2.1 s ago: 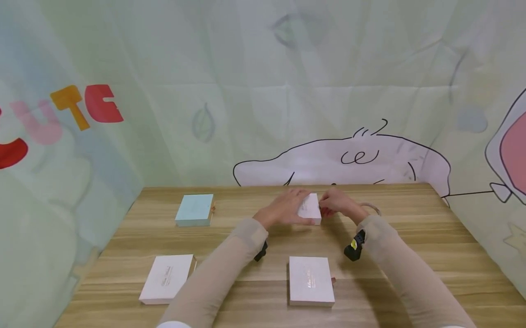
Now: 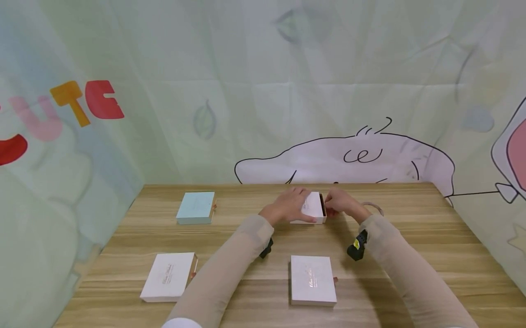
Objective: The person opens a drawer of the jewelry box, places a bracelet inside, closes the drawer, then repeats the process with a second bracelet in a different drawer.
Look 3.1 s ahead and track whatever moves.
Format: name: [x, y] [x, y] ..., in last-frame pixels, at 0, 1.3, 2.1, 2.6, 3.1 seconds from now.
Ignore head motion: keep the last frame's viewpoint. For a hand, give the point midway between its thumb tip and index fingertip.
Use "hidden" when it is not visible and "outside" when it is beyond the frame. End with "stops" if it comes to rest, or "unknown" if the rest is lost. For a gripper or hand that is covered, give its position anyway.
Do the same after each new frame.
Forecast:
right hand: [314, 208] [320, 207] [325, 207] [329, 207] [331, 207]

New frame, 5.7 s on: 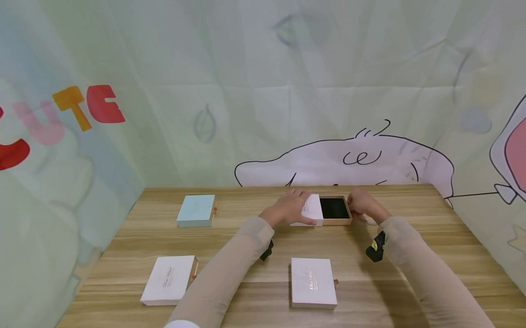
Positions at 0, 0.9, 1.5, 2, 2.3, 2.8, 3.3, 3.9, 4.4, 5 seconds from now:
pale translucent bangle bracelet: [370, 215] [370, 215] [370, 215] [369, 213] [369, 214] [370, 213] [369, 213] [367, 210] [363, 205] [357, 204]

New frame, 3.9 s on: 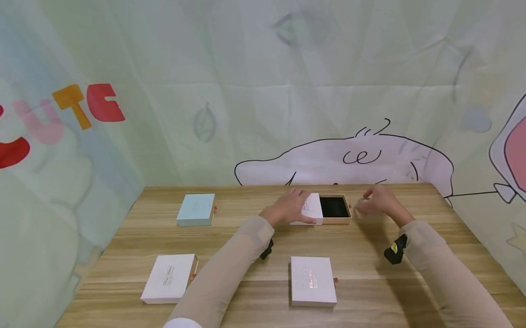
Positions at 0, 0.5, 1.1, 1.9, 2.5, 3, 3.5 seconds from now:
pale translucent bangle bracelet: [367, 209] [363, 205] [357, 203] [343, 203] [337, 204] [334, 207] [332, 208]
right hand: [349, 201] [343, 199] [336, 198] [324, 199] [317, 201] [314, 203] [313, 204]

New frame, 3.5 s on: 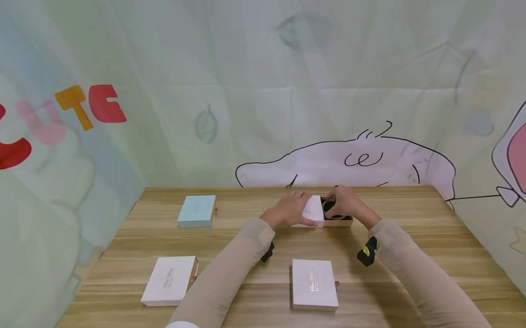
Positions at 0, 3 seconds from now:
right hand: [314, 206] [339, 212]

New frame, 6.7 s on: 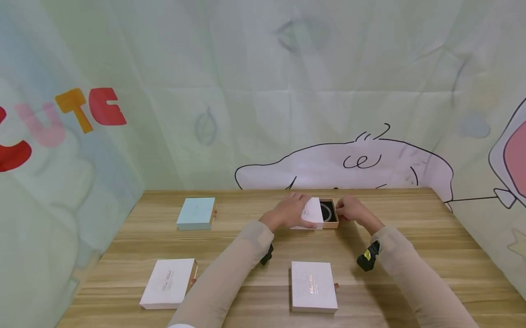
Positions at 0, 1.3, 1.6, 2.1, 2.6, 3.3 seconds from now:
right hand: [326, 213] [321, 213] [321, 213] [318, 214] [314, 213] [311, 213]

